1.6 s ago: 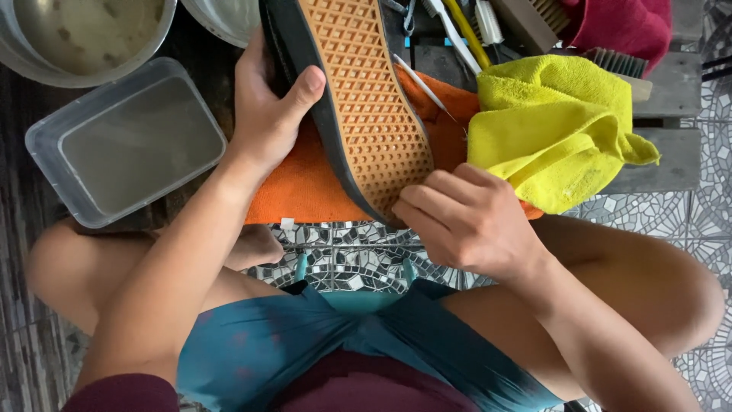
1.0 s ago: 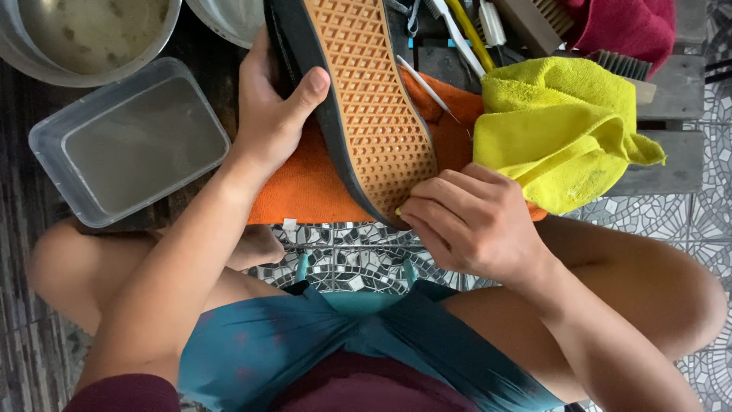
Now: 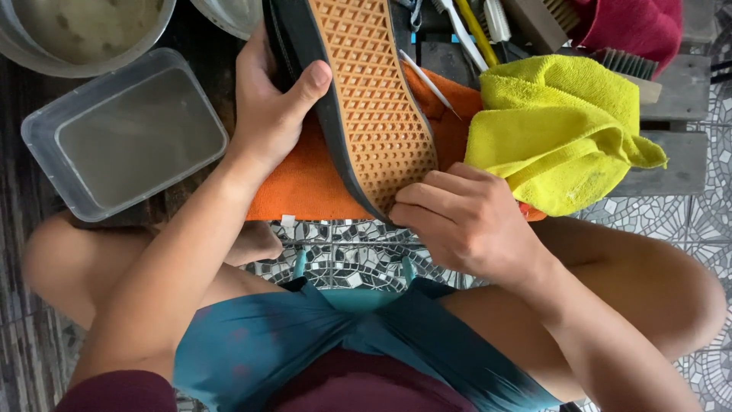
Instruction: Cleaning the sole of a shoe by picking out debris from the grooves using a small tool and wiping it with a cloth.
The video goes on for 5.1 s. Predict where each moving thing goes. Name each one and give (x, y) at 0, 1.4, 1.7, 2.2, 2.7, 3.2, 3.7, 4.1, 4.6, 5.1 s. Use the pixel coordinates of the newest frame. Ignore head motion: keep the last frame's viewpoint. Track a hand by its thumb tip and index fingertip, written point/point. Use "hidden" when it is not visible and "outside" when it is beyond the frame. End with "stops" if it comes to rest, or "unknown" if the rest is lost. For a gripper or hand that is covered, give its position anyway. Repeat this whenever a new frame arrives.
right hand: (414, 198)/(403, 216) (407, 207)/(411, 207) (418, 200)/(406, 212) (428, 202)/(410, 214) (420, 200)/(423, 210) (420, 201)/(418, 215) (426, 200)/(424, 212) stops

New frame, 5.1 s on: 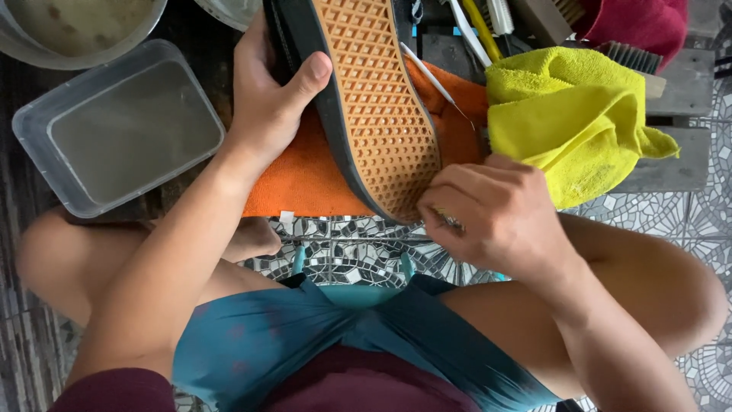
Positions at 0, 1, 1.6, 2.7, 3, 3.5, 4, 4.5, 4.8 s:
right hand: (425, 198)/(430, 208) (428, 196)/(434, 205) (424, 204)/(431, 206) (429, 198)/(441, 201) (435, 205)/(441, 212) (431, 201)/(440, 204) (434, 194)/(441, 204) (448, 188)/(453, 196) (443, 187)/(447, 194)

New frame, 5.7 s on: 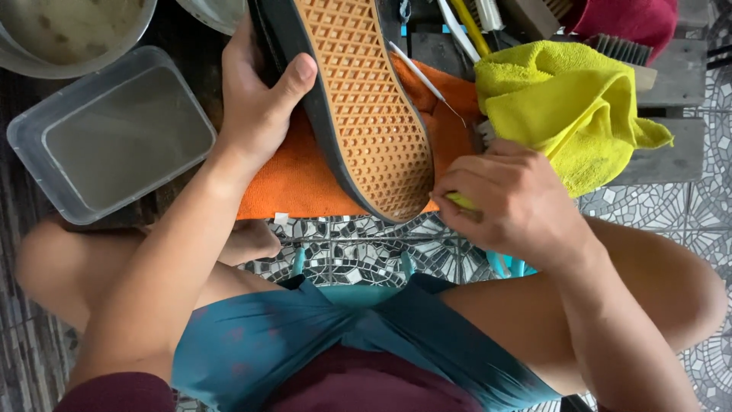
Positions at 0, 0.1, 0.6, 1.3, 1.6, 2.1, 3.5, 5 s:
yellow microfiber cloth: (560, 117) (560, 117) (560, 118) (561, 117) (559, 112) (558, 116) (609, 106) (566, 112)
right hand: (437, 188)/(443, 194) (430, 188)/(437, 193) (431, 188)/(441, 195) (445, 172)/(454, 193) (447, 179)/(453, 184) (424, 192)/(427, 197) (475, 76)/(459, 75) (424, 198)/(432, 207)

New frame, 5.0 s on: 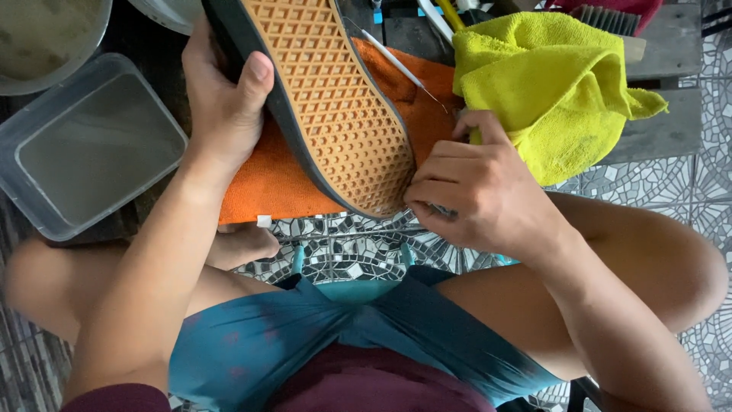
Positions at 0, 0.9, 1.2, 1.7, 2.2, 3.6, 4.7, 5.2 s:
black sneaker with tan waffle sole: (305, 57) (307, 49) (308, 59) (304, 72) (267, 68) (306, 133) (285, 97) (287, 95)
yellow microfiber cloth: (544, 94) (556, 90) (556, 99) (552, 104) (553, 116) (511, 139) (544, 118) (537, 117)
left hand: (263, 63)/(262, 12) (259, 61)/(262, 3) (257, 71)/(263, 15) (295, 119)/(252, 6) (284, 77)/outside (314, 131)/(267, 97) (317, 128)/(233, 32) (310, 128)/(233, 31)
right hand: (405, 193)/(414, 201) (413, 181)/(423, 186) (412, 186)/(420, 193) (419, 183)/(425, 189) (419, 170)/(412, 157) (399, 205)/(396, 189) (391, 218)/(388, 219) (391, 220)/(389, 224)

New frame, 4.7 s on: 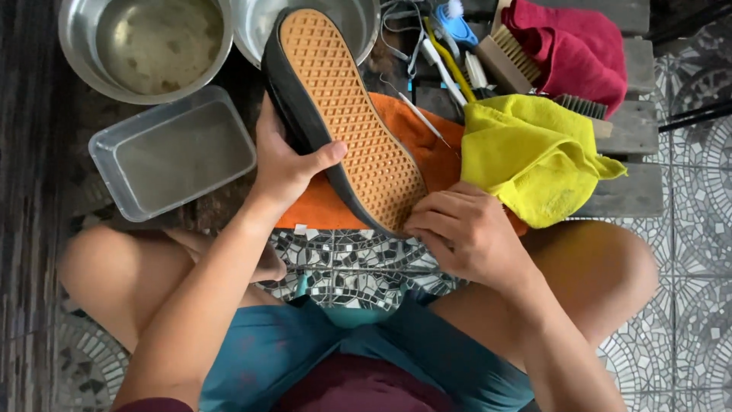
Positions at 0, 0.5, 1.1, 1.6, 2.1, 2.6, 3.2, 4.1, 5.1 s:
yellow microfiber cloth: (534, 157) (529, 156) (525, 157) (529, 159) (527, 159) (530, 158) (527, 157) (518, 160) (527, 159)
left hand: (358, 149)/(308, 74) (352, 150)/(308, 73) (351, 151)/(306, 73) (350, 148)/(305, 71) (350, 147)/(305, 71) (352, 151)/(307, 75) (342, 145)/(309, 79) stops
right hand: (409, 227)/(407, 228) (409, 230)/(407, 233) (406, 236)/(401, 231) (414, 228)/(412, 223) (412, 236)/(408, 228) (423, 223)/(425, 217) (421, 223)/(424, 229) (407, 225)/(413, 238) (426, 227)/(425, 222)

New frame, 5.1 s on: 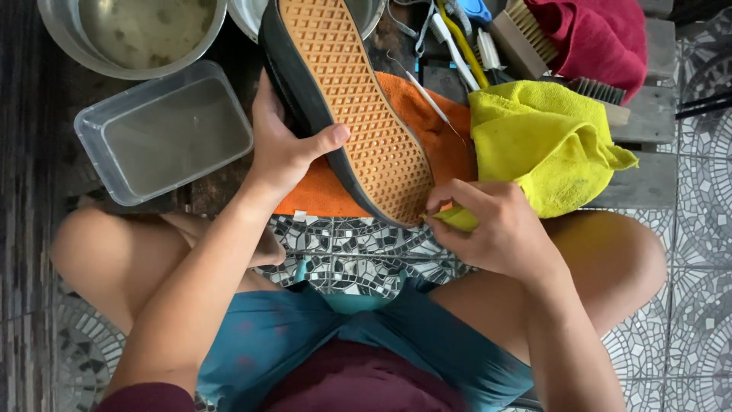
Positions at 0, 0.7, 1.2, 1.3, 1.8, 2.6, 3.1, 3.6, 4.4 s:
black sneaker with tan waffle sole: (341, 101) (339, 101) (341, 102) (340, 102) (340, 102) (316, 101) stops
yellow microfiber cloth: (542, 147) (545, 147) (545, 146) (544, 147) (544, 146) (552, 121) (552, 124) (550, 124) (542, 137)
left hand: (344, 128)/(308, 54) (343, 128)/(310, 57) (346, 127)/(310, 56) (346, 128)/(311, 58) (346, 127)/(310, 55) (289, 118)/(282, 55) (291, 119)/(275, 58) (293, 120)/(275, 59) (320, 126)/(266, 61)
right hand: (431, 216)/(430, 211) (439, 212)/(432, 197) (442, 211)/(439, 191) (439, 212)/(434, 190) (434, 216)/(430, 197) (487, 163)/(510, 141) (469, 179)/(475, 175) (465, 180)/(473, 179) (429, 200)/(420, 195)

